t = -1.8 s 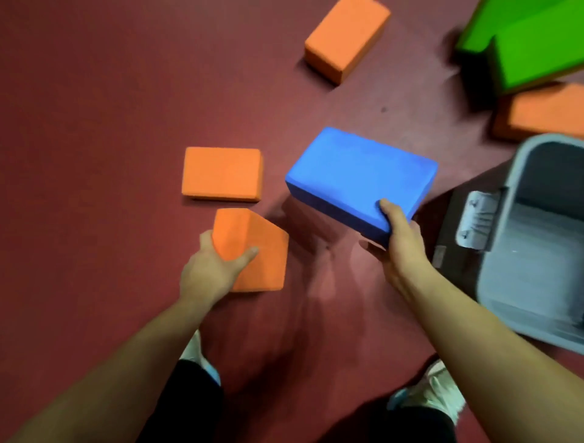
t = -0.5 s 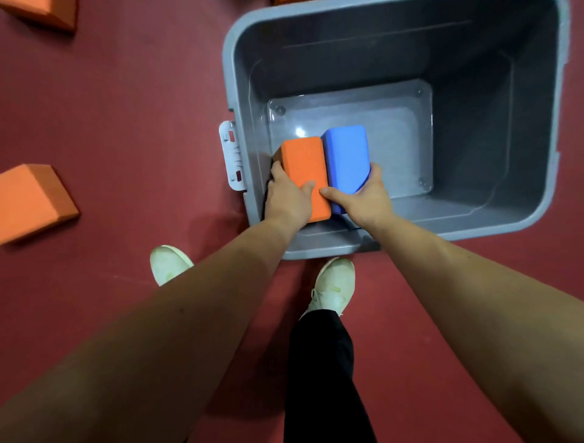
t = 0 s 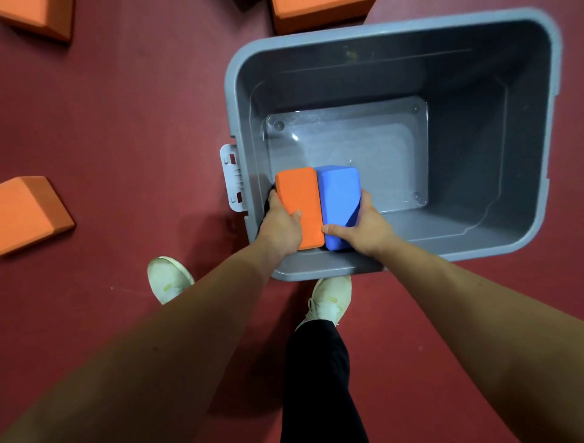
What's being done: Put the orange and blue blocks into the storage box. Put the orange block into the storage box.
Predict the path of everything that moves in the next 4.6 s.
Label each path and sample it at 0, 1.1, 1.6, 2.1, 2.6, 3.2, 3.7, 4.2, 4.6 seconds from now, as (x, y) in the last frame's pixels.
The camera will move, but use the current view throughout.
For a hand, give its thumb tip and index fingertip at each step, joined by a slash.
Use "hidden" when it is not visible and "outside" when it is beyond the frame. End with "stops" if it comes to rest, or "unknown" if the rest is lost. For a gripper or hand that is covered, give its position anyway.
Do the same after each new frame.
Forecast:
orange foam block: (31, 213) (31, 213) (53, 230) outside outside outside outside (268, 64) (310, 89)
orange foam block: (38, 16) (38, 16) (38, 16) (38, 16) outside outside outside outside (510, 86)
left hand: (296, 210)/(275, 191) (13, 178)/(30, 173) (19, 229)/(63, 196) outside outside outside outside outside (385, 7)/outside
right hand: (323, 227)/(351, 190) (76, 162)/(78, 143) (105, 194)/(105, 184) outside outside/(54, 30) outside/(97, 2) outside/(194, 11) outside (576, 40)/(583, 47)

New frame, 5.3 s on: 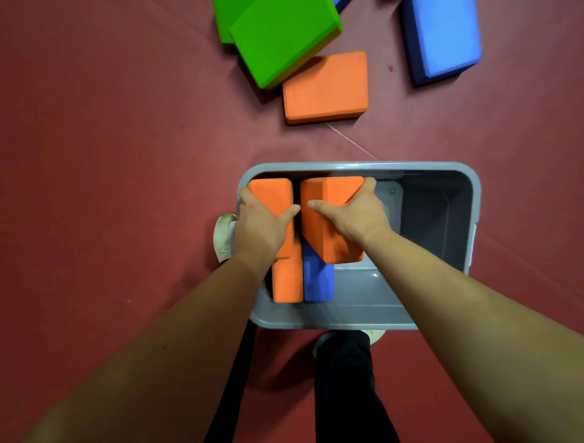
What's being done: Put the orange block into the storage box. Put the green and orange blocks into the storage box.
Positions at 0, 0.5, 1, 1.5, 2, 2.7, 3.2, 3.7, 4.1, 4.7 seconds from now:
orange foam block: (332, 217) (316, 209) stops
green foam block: (286, 37) (286, 37) (286, 37) (286, 37) (282, 46) (251, 59) (305, 73) (343, 249) (340, 258) (333, 256)
orange foam block: (326, 88) (326, 88) (326, 88) (326, 88) (325, 99) (315, 98) (435, 83) (423, 262) (384, 259) (372, 261)
left hand: (298, 203)/(248, 190) (286, 196)/(256, 185) (287, 200)/(267, 196) (262, 49)/(248, 60) (303, 22)/(336, 10) (274, 48)/(275, 6) (354, 55)/(305, 39) (387, 280)/(352, 255) (356, 273)/(342, 255) (356, 274)/(339, 233)
right hand: (311, 199)/(354, 190) (298, 199)/(319, 183) (300, 196)/(326, 188) (327, 66)/(323, 68) (340, 79)/(377, 84) (326, 87)/(352, 102) (490, 61)/(519, 69) (451, 294)/(478, 269) (378, 281)/(405, 269) (368, 281)/(393, 263)

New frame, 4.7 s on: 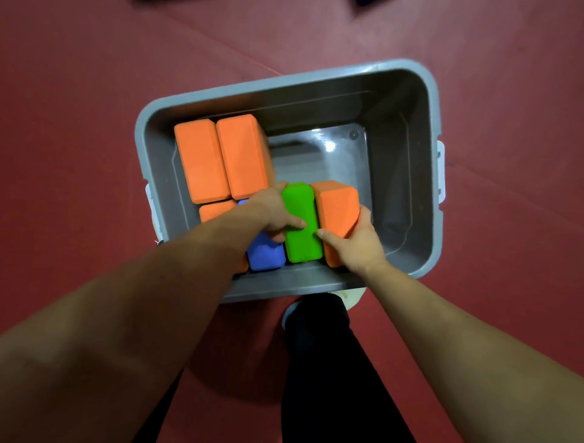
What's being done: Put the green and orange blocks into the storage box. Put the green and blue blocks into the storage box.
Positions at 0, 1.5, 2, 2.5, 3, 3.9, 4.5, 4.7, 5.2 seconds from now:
green foam block: outside outside outside outside outside (270, 147) (275, 147) (278, 147) (284, 151)
blue foam block: outside outside outside outside outside (382, 131) (337, 133) (333, 136) (325, 144)
left hand: (306, 226)/(285, 184) outside outside outside outside (307, 178)/(248, 163) (308, 168)/(252, 162) (305, 165)/(252, 162) (286, 161)/(259, 160)
right hand: (317, 232)/(350, 209) outside outside outside outside (364, 159)/(432, 119) (313, 150)/(361, 129) (308, 152)/(353, 136) (303, 157)/(340, 150)

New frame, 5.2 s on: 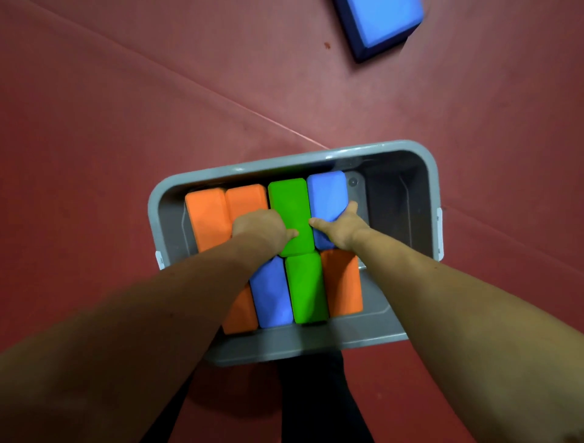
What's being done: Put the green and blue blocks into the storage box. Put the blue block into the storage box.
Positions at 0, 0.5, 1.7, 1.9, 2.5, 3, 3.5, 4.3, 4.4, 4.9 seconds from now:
blue foam block: (380, 25) (380, 25) outside outside outside outside outside (405, 297) (420, 337) (430, 351)
blue foam block: outside outside outside outside outside outside outside (568, 167) (549, 201) (450, 210)
left hand: (295, 227)/(267, 223) (282, 28)/(259, 67) outside/(371, 12) outside/(332, 14) outside outside outside (453, 304)/(327, 257) (473, 353)/(345, 294) (467, 369)/(379, 321)
right hand: (310, 220)/(343, 209) (406, 27)/(401, 40) outside outside outside outside outside outside (553, 201)/(578, 167) (429, 216)/(464, 191)

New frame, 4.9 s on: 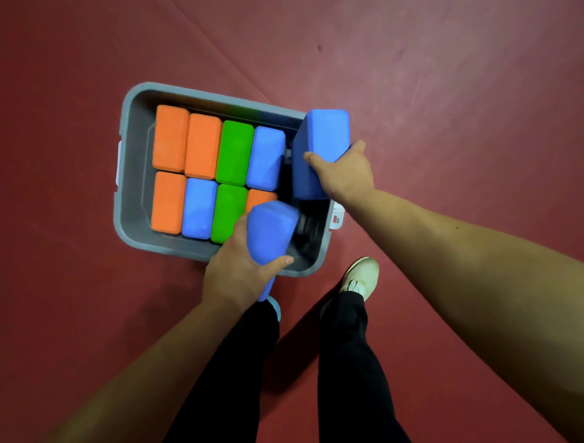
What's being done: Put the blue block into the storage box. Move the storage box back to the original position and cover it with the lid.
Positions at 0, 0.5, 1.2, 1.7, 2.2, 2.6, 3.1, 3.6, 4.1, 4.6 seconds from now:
blue foam block: (271, 236) (294, 234) (289, 226) (294, 226) (299, 215) (296, 238) stops
blue foam block: (321, 151) (316, 159) (301, 157) (307, 168) (304, 162) (305, 177) stops
gray plastic storage box: (226, 179) (226, 179) (226, 179) (226, 179) (226, 179) (226, 179) (242, 187) (261, 203) (541, 399) outside
left hand: (292, 257)/(250, 214) (322, 248)/(274, 212) (314, 240)/(267, 210) (313, 239)/(275, 216) (311, 224)/(277, 213) (286, 212)/(263, 210) (145, 153)/(112, 154) (172, 175)/(137, 173) (535, 307)/(459, 254) unknown
right hand: (308, 153)/(345, 153) (299, 160)/(336, 160) (285, 160)/(322, 159) (290, 171)/(321, 168) (287, 164)/(320, 161) (316, 208)/(317, 208) (297, 199)/(313, 208) (328, 215)/(344, 235) outside outside

